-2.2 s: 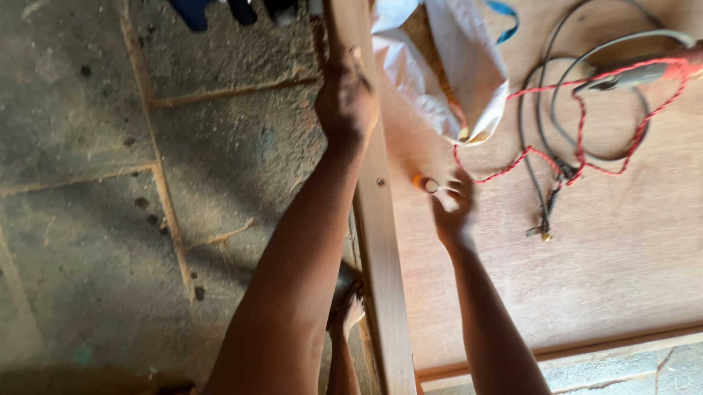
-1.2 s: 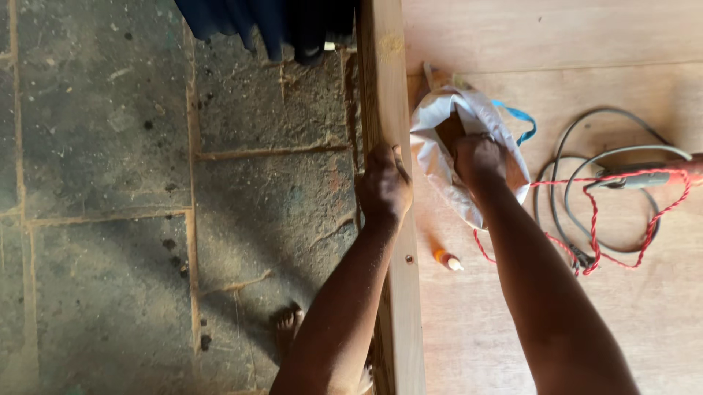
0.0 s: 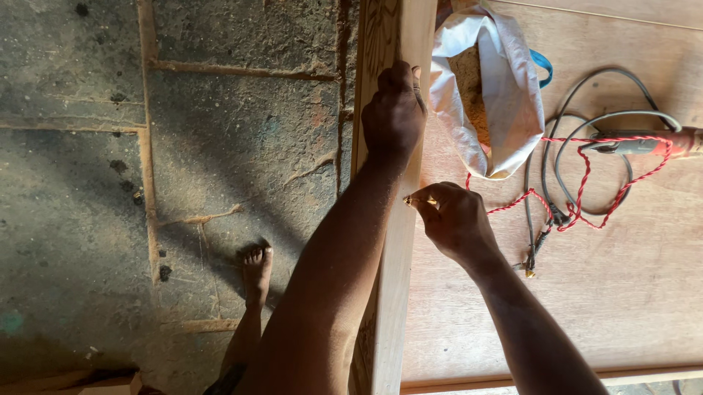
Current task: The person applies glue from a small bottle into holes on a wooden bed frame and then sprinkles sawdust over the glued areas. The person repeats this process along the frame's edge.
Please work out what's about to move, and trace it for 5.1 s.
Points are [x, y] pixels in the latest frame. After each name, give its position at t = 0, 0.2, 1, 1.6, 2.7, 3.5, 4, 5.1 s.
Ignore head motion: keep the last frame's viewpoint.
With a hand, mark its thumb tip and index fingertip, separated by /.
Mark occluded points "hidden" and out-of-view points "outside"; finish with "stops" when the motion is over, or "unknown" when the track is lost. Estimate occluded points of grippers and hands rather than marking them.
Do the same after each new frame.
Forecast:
right hand: [417, 199]/[415, 197] [419, 202]/[415, 200] [492, 121]/[484, 124] [415, 204]/[408, 191] [432, 225]/[417, 200] [419, 225]/[418, 201] [408, 226]/[409, 202] [407, 241]/[407, 204]

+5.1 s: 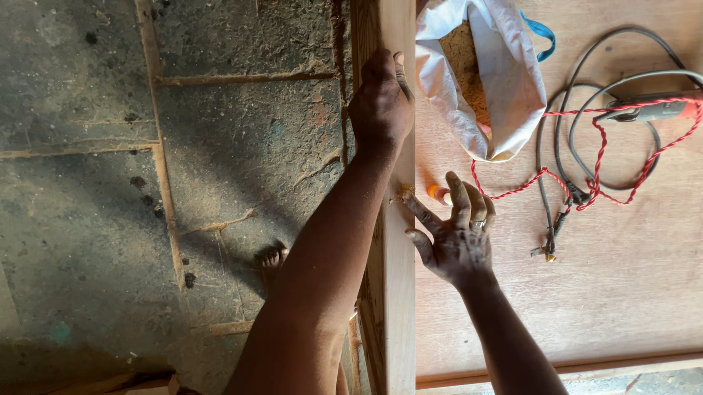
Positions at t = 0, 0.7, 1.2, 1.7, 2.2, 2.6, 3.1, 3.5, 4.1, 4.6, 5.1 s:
small orange glue bottle with white nozzle: [438, 193] [438, 193] [438, 193] [438, 193] [438, 193] [448, 194] [441, 221] stops
left hand: [400, 59]/[389, 60] [400, 60]/[388, 62] [399, 61]/[386, 54] [399, 67]/[381, 44] [396, 62]/[385, 45] [390, 62]/[378, 42] [384, 59]/[373, 43] [384, 58]/[375, 49] [387, 53]/[376, 55] stops
right hand: [408, 232]/[407, 194] [391, 238]/[396, 196] [417, 223]/[419, 179] [402, 215]/[420, 166] [443, 213]/[474, 187] [436, 202]/[449, 187] [433, 228]/[448, 205] [430, 229]/[442, 205] stops

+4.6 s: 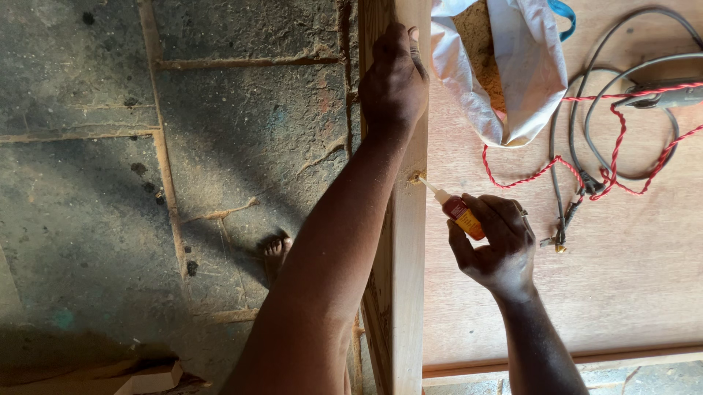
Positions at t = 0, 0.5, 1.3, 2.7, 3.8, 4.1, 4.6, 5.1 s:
small orange glue bottle with white nozzle: [461, 215] [461, 217] [457, 215] [460, 187] stops
left hand: [415, 35]/[404, 34] [416, 35]/[404, 34] [413, 32]/[400, 34] [418, 56]/[404, 15] [428, 32]/[416, 33] [422, 36]/[414, 27] [422, 31]/[409, 27] [415, 42]/[402, 25]
right hand: [454, 221]/[466, 197] [454, 221]/[464, 200] [452, 217]/[463, 197] [550, 143]/[553, 140] [438, 170]/[441, 168] [436, 176]/[438, 174] [437, 179]/[437, 175] [448, 156]/[462, 122]

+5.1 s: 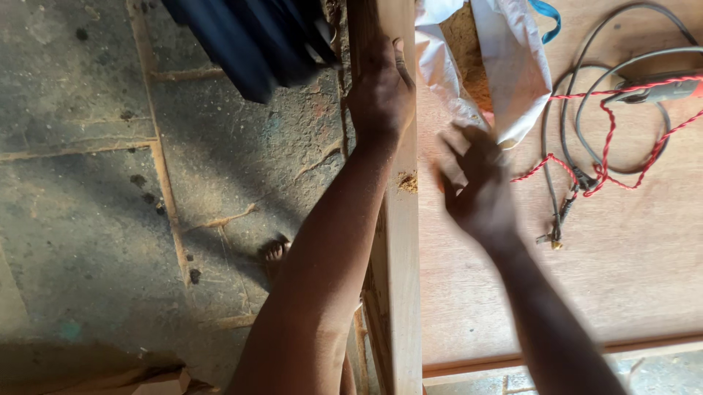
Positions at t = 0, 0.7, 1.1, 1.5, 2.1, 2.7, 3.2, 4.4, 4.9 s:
small orange glue bottle with white nozzle: [454, 194] [454, 194] [454, 194] [454, 194] [454, 194] [454, 194] [453, 173] [464, 373] [454, 355]
left hand: [399, 59]/[385, 43] [397, 57]/[384, 50] [394, 64]/[383, 53] [394, 62]/[378, 47] [393, 68]/[377, 46] [393, 68]/[376, 31] [378, 26]/[366, 12] [364, 241]/[365, 242] [360, 220]/[363, 219]
right hand: [437, 167]/[447, 135] [398, 226]/[406, 182] [396, 229]/[403, 184] [400, 224]/[406, 178] [398, 221]/[400, 174] [510, 189]/[512, 190] [447, 185]/[458, 168] [478, 367]/[467, 346] [460, 347]/[457, 329]

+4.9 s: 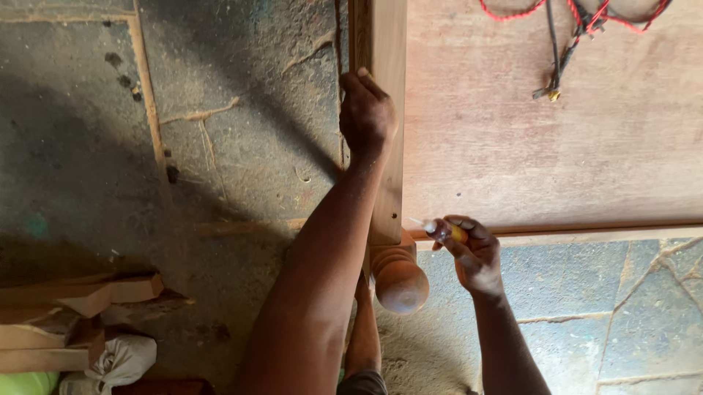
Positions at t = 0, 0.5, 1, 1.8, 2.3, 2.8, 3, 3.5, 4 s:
small orange glue bottle with white nozzle: [446, 232] [440, 226] [433, 220] [428, 214] [453, 189] [466, 113] [459, 119] [442, 96] [442, 96]
left hand: [364, 69]/[362, 84] [372, 61]/[369, 76] [373, 62]/[371, 78] [374, 65]/[371, 79] [370, 56]/[368, 71] [371, 77]/[364, 90] [370, 85]/[360, 94] [357, 99]/[355, 110] [363, 86]/[363, 99]
right hand: [447, 239]/[446, 218] [439, 240]/[444, 218] [433, 233]/[439, 212] [431, 230]/[437, 209] [456, 212]/[458, 184] [444, 135]/[456, 125] [439, 144]/[451, 132] outside outside

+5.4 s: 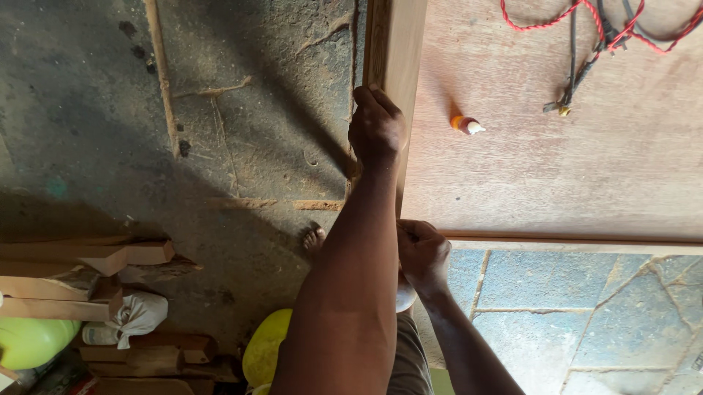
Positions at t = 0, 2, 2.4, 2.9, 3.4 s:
left hand: [377, 85]/[373, 99] [350, 118]/[350, 127] [352, 109]/[353, 119] [359, 111]/[355, 121] [357, 112]/[354, 122]
right hand: [397, 228]/[398, 222] [427, 198]/[437, 203] [382, 235]/[386, 227] [374, 236]/[379, 229] [382, 246]/[385, 231]

